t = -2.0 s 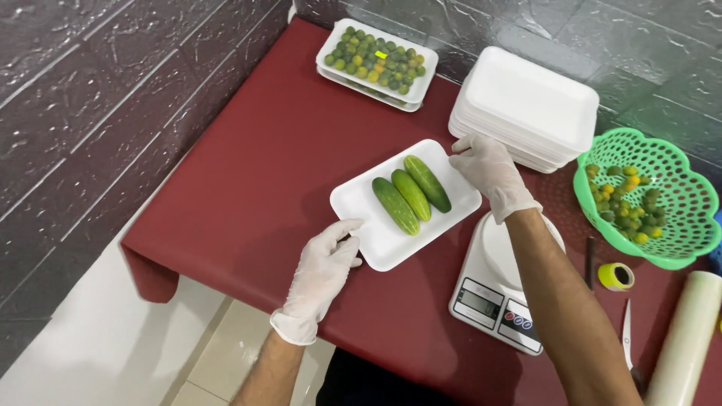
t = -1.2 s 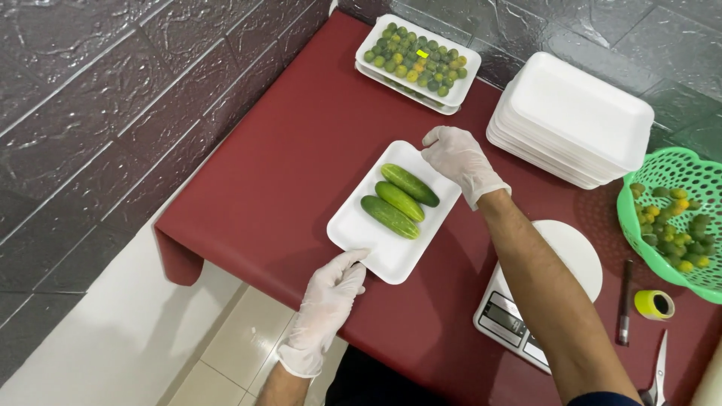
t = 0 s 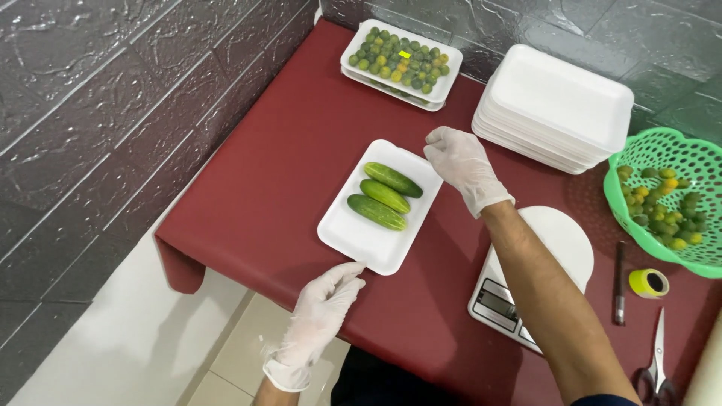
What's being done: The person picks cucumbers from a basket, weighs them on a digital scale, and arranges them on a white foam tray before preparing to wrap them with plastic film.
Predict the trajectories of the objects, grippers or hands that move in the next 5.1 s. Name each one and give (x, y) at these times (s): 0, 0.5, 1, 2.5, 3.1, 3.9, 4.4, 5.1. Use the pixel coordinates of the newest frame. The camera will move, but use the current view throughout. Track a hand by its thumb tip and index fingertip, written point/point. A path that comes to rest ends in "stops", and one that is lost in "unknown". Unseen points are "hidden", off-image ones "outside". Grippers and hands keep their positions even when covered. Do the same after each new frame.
white digital kitchen scale: (530, 279) (530, 279) (530, 279) (545, 277) (665, 331) outside outside outside
left hand: (359, 283)/(363, 262) (463, 266)/(459, 244) (514, 259)/(497, 228) (529, 265)/(515, 233) (646, 315)/(629, 273) outside outside outside
right hand: (432, 151)/(426, 144) (519, 191)/(522, 178) (585, 253)/(600, 241) (588, 295)/(604, 273) outside outside outside outside

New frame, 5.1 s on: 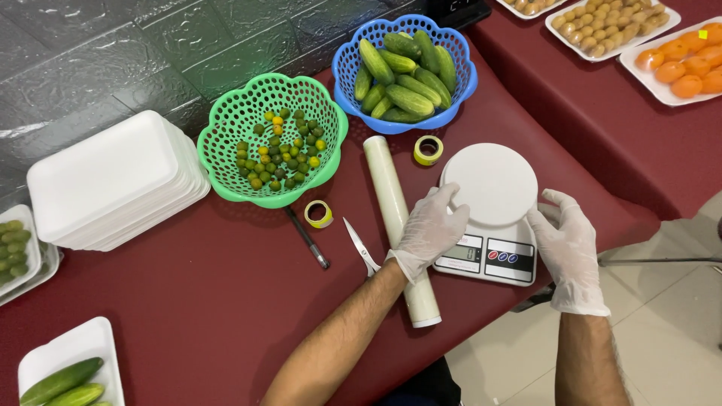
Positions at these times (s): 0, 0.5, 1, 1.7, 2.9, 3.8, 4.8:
roll of plastic film: (400, 230) (400, 230) (398, 235) (396, 236) (218, 279) (160, 271) (137, 272)
left hand: (462, 208)/(461, 190) (436, 201)/(436, 181) (389, 213)/(378, 182) (392, 215)/(384, 183) (240, 246)/(209, 223) (163, 252)/(162, 220) (161, 260)/(149, 231)
right hand: (528, 206)/(546, 192) (524, 212)/(536, 191) (400, 240)/(418, 200) (394, 245)/(419, 199) (247, 285)/(253, 224) (229, 310)/(219, 274) (228, 359)/(225, 308)

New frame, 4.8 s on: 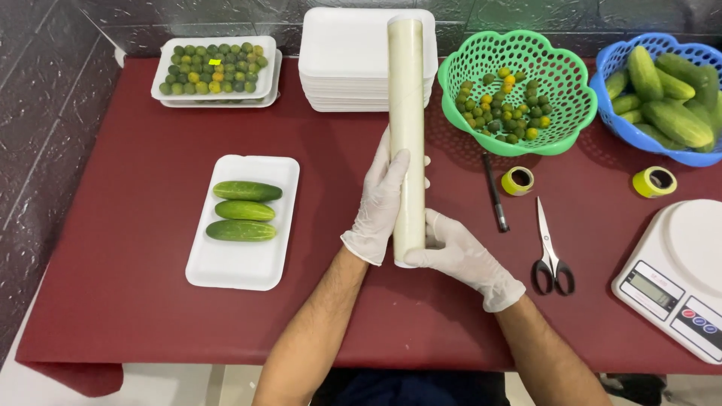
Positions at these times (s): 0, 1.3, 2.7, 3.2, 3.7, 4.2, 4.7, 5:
roll of plastic film: (407, 143) (416, 150) (425, 151) (438, 157) (434, 157) (430, 156) (435, 161) (439, 163)
left hand: (406, 147)/(391, 119) (415, 156)/(404, 127) (423, 161)/(413, 128) (434, 167)/(423, 132) (434, 166)/(427, 132) (428, 161)/(420, 128) (435, 169)/(425, 132) (436, 170)/(430, 133)
right hand: (402, 258)/(400, 217) (404, 241)/(392, 227) (408, 227)/(398, 231) (411, 230)/(426, 165) (415, 215)/(422, 160) (412, 217)/(417, 147) (416, 215)/(413, 161) (418, 204)/(415, 171)

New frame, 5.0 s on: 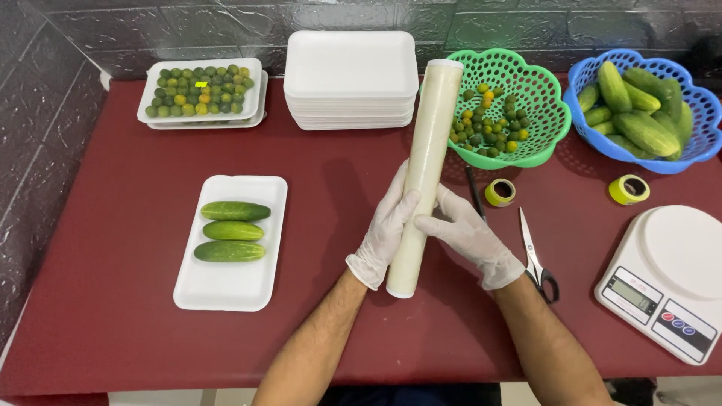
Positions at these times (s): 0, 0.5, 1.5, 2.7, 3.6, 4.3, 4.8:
roll of plastic film: (423, 179) (425, 180) (435, 185) (440, 193) (442, 202) (449, 209) (449, 209)
left hand: (421, 187)/(413, 150) (422, 195)/(415, 157) (426, 196)/(425, 158) (434, 203)/(434, 166) (439, 205)/(441, 163) (450, 207)/(447, 168) (449, 207)/(447, 170)
right hand: (405, 220)/(401, 188) (420, 222)/(406, 193) (422, 210)/(423, 171) (441, 193)/(433, 185) (447, 188)/(433, 185) (454, 183)/(449, 165) (475, 180)/(449, 165)

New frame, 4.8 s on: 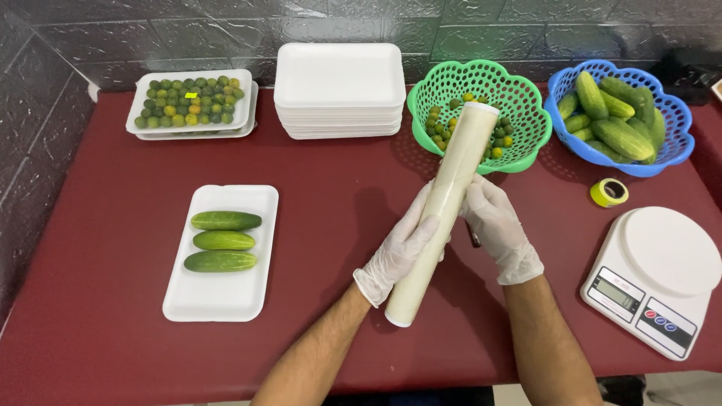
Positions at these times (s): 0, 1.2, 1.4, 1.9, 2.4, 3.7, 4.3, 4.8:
roll of plastic film: (441, 215) (451, 230) (439, 240) (434, 247) (439, 253) stops
left hand: (442, 214)/(438, 177) (452, 227)/(454, 194) (438, 220)/(448, 208) (433, 207)/(448, 223) (443, 217)/(458, 226) (443, 219)/(458, 231) (446, 221)/(458, 234) (448, 223)/(461, 235)
right hand: (465, 186)/(440, 172) (459, 187)/(462, 154) (443, 193)/(440, 172) (450, 189)/(439, 167) (453, 195)/(454, 155) (492, 192)/(474, 138) (471, 189)/(477, 137) (464, 185)/(472, 139)

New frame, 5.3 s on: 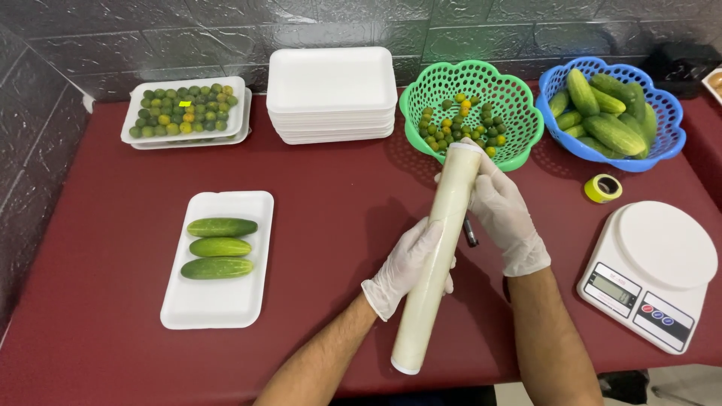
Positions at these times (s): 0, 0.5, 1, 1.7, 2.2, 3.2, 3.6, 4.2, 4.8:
left hand: (438, 222)/(453, 234) (444, 225)/(454, 237) (442, 223)/(454, 238) (447, 227)/(459, 239) stops
right hand: (477, 172)/(462, 140) (462, 179)/(463, 139) (476, 175)/(464, 142) (479, 172)/(465, 140) (472, 180)/(467, 143) (476, 162)/(460, 143) (493, 158)/(463, 143) stops

